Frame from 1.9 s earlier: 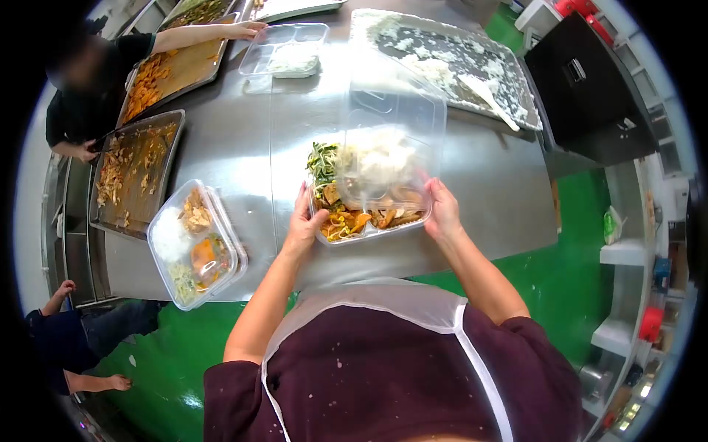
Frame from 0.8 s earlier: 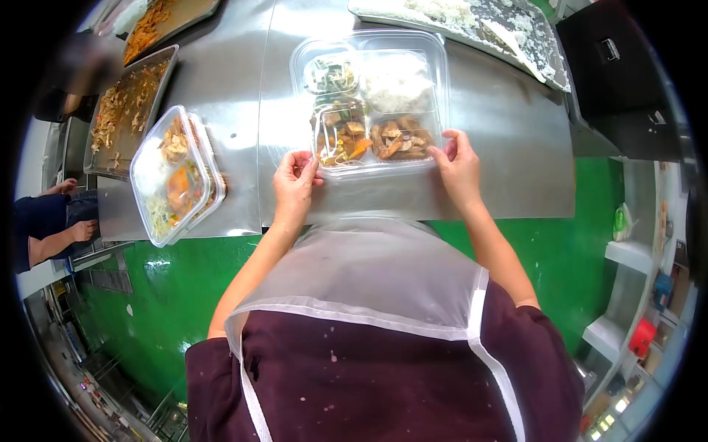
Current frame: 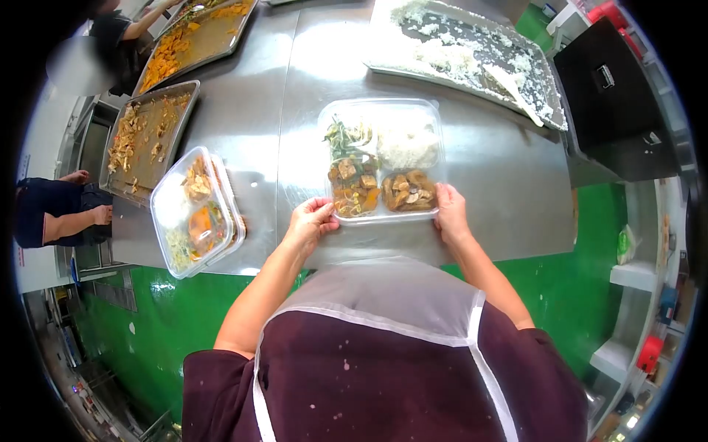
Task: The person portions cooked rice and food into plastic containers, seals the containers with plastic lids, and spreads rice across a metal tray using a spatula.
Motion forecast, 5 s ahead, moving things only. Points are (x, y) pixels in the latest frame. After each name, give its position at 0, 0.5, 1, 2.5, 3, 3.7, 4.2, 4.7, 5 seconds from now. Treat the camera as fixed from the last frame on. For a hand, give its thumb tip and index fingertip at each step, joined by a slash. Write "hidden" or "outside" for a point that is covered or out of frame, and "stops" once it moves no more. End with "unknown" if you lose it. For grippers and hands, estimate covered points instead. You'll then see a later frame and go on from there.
clear compartment meal container with rice and dishes: (383, 162) (380, 207) (382, 200) (383, 216) (384, 203) (193, 212) (186, 212) stops
clear plastic container lid: (382, 159) (380, 203) (382, 195) (382, 218) (375, 212) (176, 222) (170, 218) (175, 215) (181, 210)
left hand: (332, 205)/(332, 203) (384, 185)/(389, 158) (384, 182)/(386, 155) (325, 245)/(328, 254) (320, 213)/(320, 223) (150, 242)/(158, 247) (155, 193)/(139, 173) (168, 183)/(153, 162) (171, 185)/(151, 172)
right hand: (439, 185)/(436, 197) (437, 227)/(437, 240) (408, 121)/(412, 132) (432, 158)/(433, 166) (436, 200)/(433, 209) (199, 184)/(208, 193) (213, 166)/(224, 163) (406, 183)/(401, 181) (449, 194)/(444, 192)

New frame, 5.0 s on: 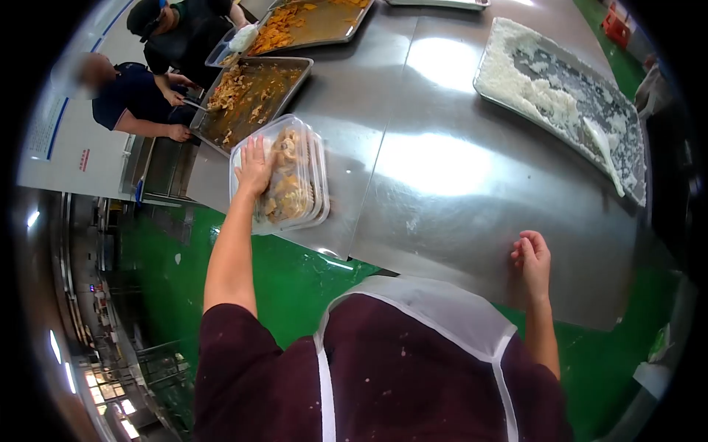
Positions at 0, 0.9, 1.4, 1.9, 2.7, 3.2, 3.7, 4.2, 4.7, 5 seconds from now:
clear compartment meal container with rice and dishes: (277, 177) (279, 176) (296, 182) (291, 184) (282, 180) (278, 180) (279, 180) (282, 168) stops
clear plastic container lid: (275, 173) (277, 173) (296, 180) (291, 182) (280, 177) (276, 177) (277, 178) (280, 165) stops
left hand: (272, 149)/(256, 132) (245, 151)/(239, 137) (252, 162)/(247, 145) (240, 138)/(247, 142) (232, 213)/(236, 221) (234, 224)/(237, 227) (233, 223)/(237, 225) (222, 232)/(237, 226) (244, 212)/(251, 206) (248, 205)/(255, 198)
right hand: (525, 238)/(521, 234) (396, 184)/(394, 184) (290, 117)/(303, 114) (285, 114)/(297, 120) (295, 165)/(305, 177) (301, 205)/(305, 207) (305, 204)/(308, 208) (374, 210)/(374, 214) (387, 223)/(385, 226) (381, 225)/(380, 229)

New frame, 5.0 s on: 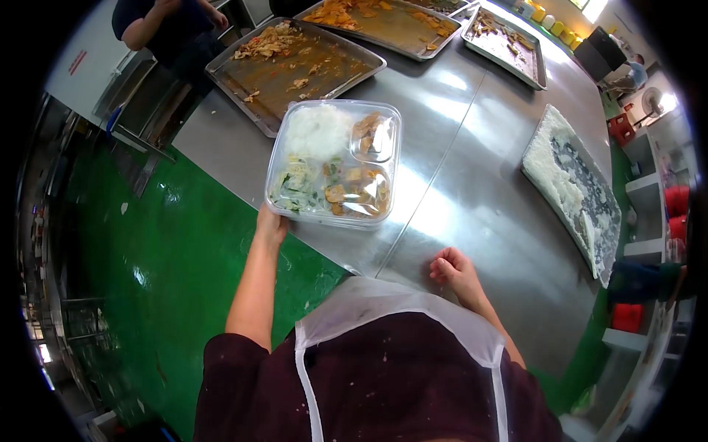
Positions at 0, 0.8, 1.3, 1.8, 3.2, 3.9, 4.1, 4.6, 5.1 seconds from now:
metal tray of white rice: (573, 188) (573, 188) (573, 188) (573, 188) (573, 188) (573, 188) (570, 193) (565, 192) (564, 205)
white slotted rice spatula: (590, 240) (590, 240) (590, 240) (590, 240) (590, 240) (591, 237) (586, 234) (588, 232) (562, 249)
left hand: (281, 187)/(287, 181) (282, 190)/(291, 180) (282, 192)/(290, 182) (283, 193)/(291, 185) (285, 190)/(292, 179) (517, 154)/(514, 148) (527, 161)/(521, 160) (527, 161)/(523, 155) (534, 201)/(532, 198)
right hand: (441, 259)/(437, 262) (453, 285)/(459, 263) (450, 288)/(458, 262) (450, 288)/(458, 264) (454, 281)/(460, 264) (592, 252)/(598, 249) (592, 247)/(598, 247) (603, 253)/(603, 247) (594, 253)/(594, 248)

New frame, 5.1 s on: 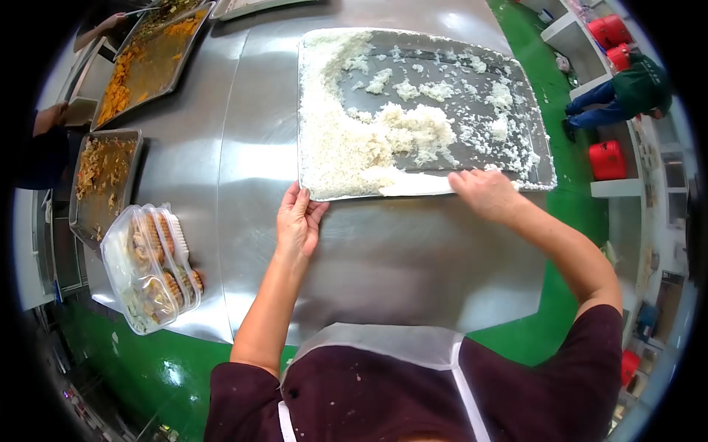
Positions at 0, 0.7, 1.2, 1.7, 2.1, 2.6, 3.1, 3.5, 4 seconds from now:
metal tray of white rice: (420, 114) (400, 136) (402, 143) (408, 144) (403, 154) (399, 154) (398, 154) (394, 152) (374, 151)
white slotted rice spatula: (429, 185) (323, 228) (475, 158) (391, 213) (344, 159) (343, 175) (426, 193) (377, 97) (322, 51)
left hand: (305, 185)/(308, 177) (301, 249)/(300, 251) (284, 258)/(286, 259) (279, 260)/(280, 260) (259, 268)/(261, 266) (257, 273)/(260, 270) (255, 274)/(258, 272) (257, 272)/(255, 256) (259, 267)/(251, 247)
right hand: (468, 186)/(465, 179) (356, 251)/(363, 242) (477, 193)/(475, 200) (440, 219)/(440, 213) (389, 168)/(387, 161) (400, 180)/(396, 169) (484, 226)/(491, 219) (411, 109)/(420, 108) (342, 45)/(352, 47)

